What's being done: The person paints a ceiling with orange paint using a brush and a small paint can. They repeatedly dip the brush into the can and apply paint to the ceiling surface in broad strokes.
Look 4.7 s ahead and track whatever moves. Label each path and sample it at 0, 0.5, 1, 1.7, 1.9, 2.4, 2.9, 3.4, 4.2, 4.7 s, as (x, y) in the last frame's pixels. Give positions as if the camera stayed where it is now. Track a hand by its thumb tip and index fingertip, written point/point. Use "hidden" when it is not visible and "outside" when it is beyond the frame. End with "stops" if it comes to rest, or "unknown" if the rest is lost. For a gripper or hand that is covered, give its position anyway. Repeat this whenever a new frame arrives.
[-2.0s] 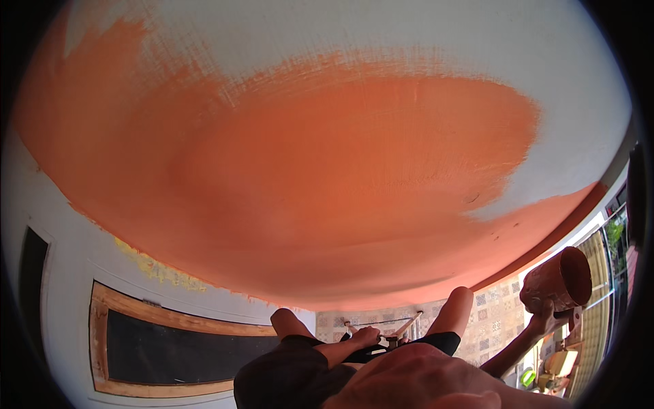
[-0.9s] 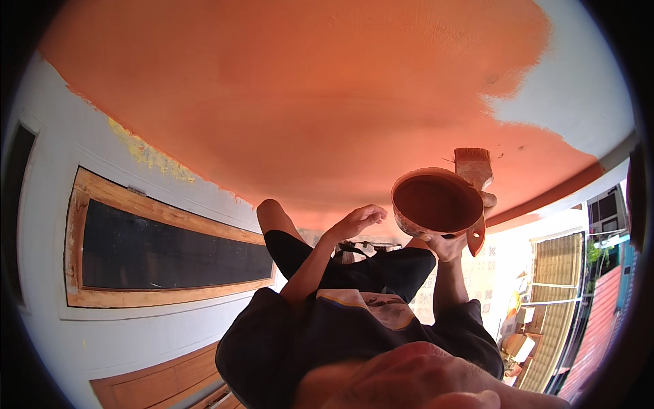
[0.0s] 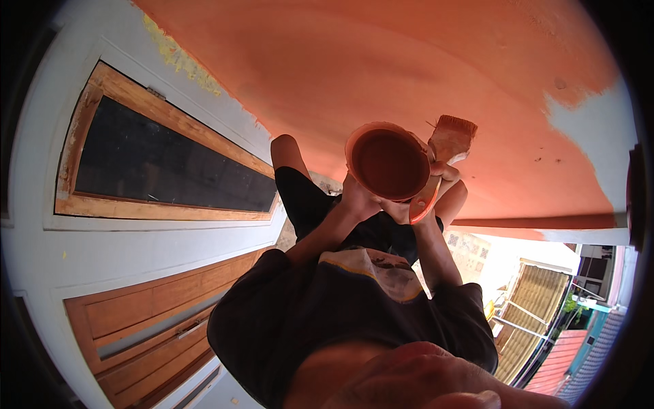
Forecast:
small paint can: (387, 164) (377, 164) (395, 165) (406, 176) (407, 176) (410, 179) (400, 178) (404, 174) (426, 158) (427, 159)
wide paintbrush: (442, 164) (460, 172) (497, 169) (468, 170) (469, 167) (450, 165) (431, 160) (437, 163) (466, 160) (476, 159)
left hand: (354, 160)/(383, 149) (347, 151)/(388, 149) (358, 150)/(395, 151) (373, 147)/(410, 150) (378, 149)/(411, 154) (383, 148)/(415, 156) (374, 148)/(408, 151) (375, 145)/(411, 154) (389, 141)/(417, 144) (386, 141)/(414, 143)
right hand: (360, 190)/(413, 157) (401, 213)/(449, 173) (545, 225)/(507, 186) (477, 173)/(457, 156) (473, 166)/(469, 160) (442, 167)/(443, 158) (420, 162)/(424, 158) (426, 166)/(430, 159) (454, 163)/(463, 154) (466, 158)/(474, 155)

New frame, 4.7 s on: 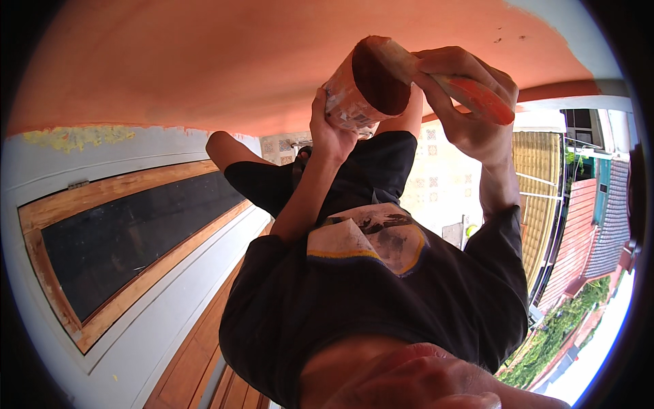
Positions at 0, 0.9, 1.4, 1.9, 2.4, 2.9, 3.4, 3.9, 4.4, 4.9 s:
small paint can: (366, 86) (350, 105) (348, 101) (346, 91) (342, 80) (333, 68) (347, 67) (350, 76) (345, 56) (318, 58)
wide paintbrush: (429, 77) (405, 70) (417, 67) (424, 64) (404, 62) (422, 47) (495, 22) (408, 86) (427, 57) outside
left hand: (310, 89)/(343, 76) (310, 96)/(336, 82) (294, 96)/(331, 81) (298, 92)/(333, 77) (294, 81)/(328, 67) (286, 72)/(325, 57) (288, 67)/(331, 55) (297, 70)/(336, 62) (274, 67)/(316, 48) (254, 71)/(295, 45)
right hand: (415, 80)/(425, 73) (419, 48)/(409, 51) (432, 55)/(425, 53) (454, 44)/(443, 37) (428, 47)/(424, 52) (440, 40)/(438, 34) (516, 21)/(509, 6) (405, 96)/(387, 77) (393, 60)/(395, 39) outside

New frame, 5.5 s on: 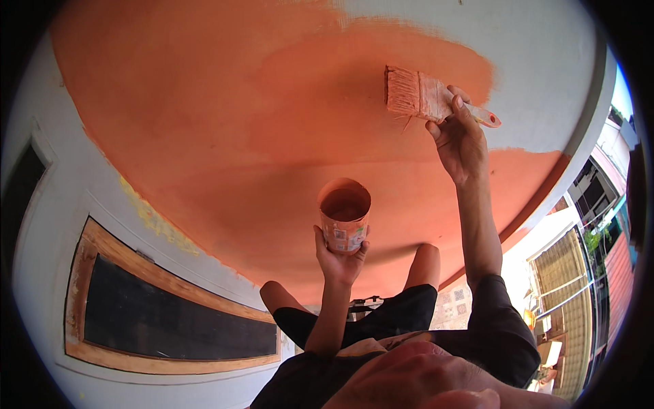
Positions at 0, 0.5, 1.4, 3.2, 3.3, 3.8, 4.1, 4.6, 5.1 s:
small paint can: (344, 215) (331, 212) (335, 207) (321, 220) (321, 219) (327, 213) stops
wide paintbrush: (439, 99) (407, 7) (539, 58) (276, 10) (238, 22) (501, 44) (501, 49) (407, 24) (238, 80)
left hand: (313, 227)/(342, 212) (303, 223)/(331, 207) (311, 217)/(340, 203) (292, 227)/(319, 212) (293, 228)/(320, 213) (300, 223)/(327, 208) stops
right hand: (458, 97)/(446, 87) outside (526, 42)/(532, 38) outside (277, 5)/outside (492, 29)/(495, 28) (483, 36)/(485, 30) (390, 16)/(392, 14) (258, 87)/(240, 73)

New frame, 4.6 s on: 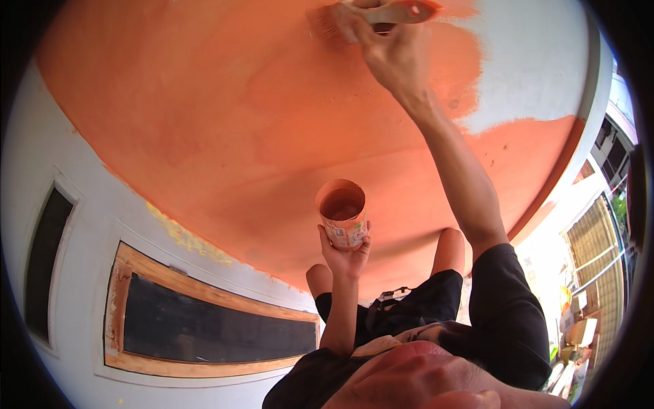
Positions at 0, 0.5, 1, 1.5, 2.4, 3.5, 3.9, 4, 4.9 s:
small paint can: (342, 214) (344, 213) (348, 210) (365, 203) (370, 203) (365, 202) (368, 203) (364, 204) (352, 212)
wide paintbrush: (368, 16) (228, 107) (547, 55) (394, 52) (477, 32) (566, 32) (263, 24) outside (183, 75)
left hand: (318, 225)/(343, 209) (319, 224)/(344, 208) (326, 220)/(351, 205) (345, 212)/(373, 200) (352, 208)/(379, 198) (344, 209)/(370, 197) (345, 210)/(374, 198) (343, 213)/(370, 200) (329, 224)/(355, 207)
right hand: (349, 14)/(350, 11) (248, 108)/(228, 100) (536, 36)/(537, 41) (395, 52)/(389, 40) (465, 29)/(462, 23) (549, 4)/(550, 8) (304, 16)/(292, 6) outside (212, 71)/(204, 65)

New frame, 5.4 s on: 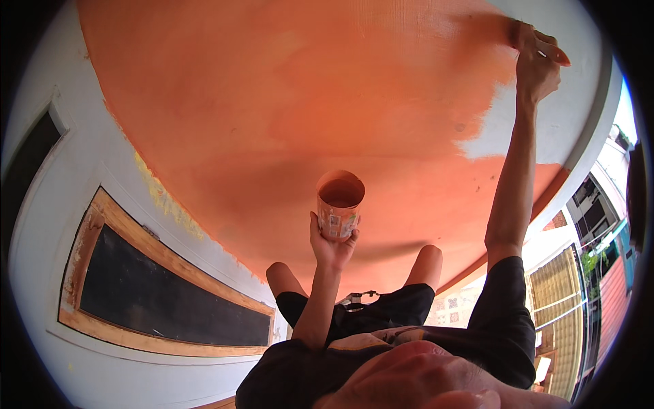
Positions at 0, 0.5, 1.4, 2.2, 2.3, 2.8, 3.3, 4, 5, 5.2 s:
small paint can: (339, 204) (334, 207) (328, 212) (349, 203) (350, 202) (361, 204) (353, 208) (357, 204) (338, 205) (337, 205)
wide paintbrush: (536, 44) (254, 57) (391, 12) outside (455, 15) (470, 54) (578, 133) (493, 45) (562, 90) (537, 88)
left hand: (310, 213)/(336, 201) (307, 215)/(334, 203) (304, 220)/(329, 208) (327, 206)/(355, 198) (332, 206)/(359, 200) (343, 206)/(370, 202) (335, 211)/(362, 205) (338, 206)/(366, 202) (315, 209)/(341, 200) (316, 210)/(342, 200)
right hand: (520, 24)/(522, 30) (265, 59)/(262, 49) outside (378, 3)/outside (468, 9)/(472, 4) (479, 54)/(480, 38) (561, 89)/(559, 90) (504, 36)/(504, 34) (531, 47)/(531, 53) (519, 62)/(521, 65)

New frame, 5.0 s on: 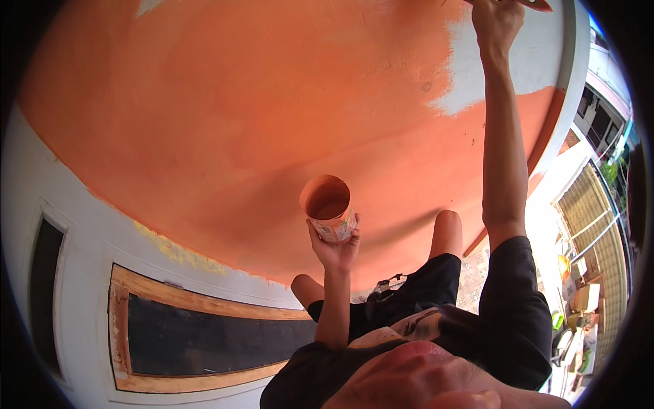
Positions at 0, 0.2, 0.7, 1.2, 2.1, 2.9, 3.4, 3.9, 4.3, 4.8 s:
small paint can: (329, 208) (329, 207) (323, 212) (325, 207) (340, 207) (350, 206) (342, 211) (342, 217) (340, 222) (325, 238)
wide paintbrush: (521, 3) (491, 11) (310, 17) outside hidden outside (160, 18) outside hidden hidden
left hand: (308, 219)/(331, 201) (309, 219)/(332, 201) (306, 224)/(330, 206) (304, 219)/(328, 201) (323, 217)/(346, 201) (325, 218)/(349, 200) (318, 225)/(341, 205) (317, 235)/(335, 218) (315, 241)/(334, 220) (304, 251)/(322, 229)
right hand: outside outside (296, 26)/(297, 17) outside outside outside (178, 28)/(177, 27) outside (181, 42)/(185, 40) unknown

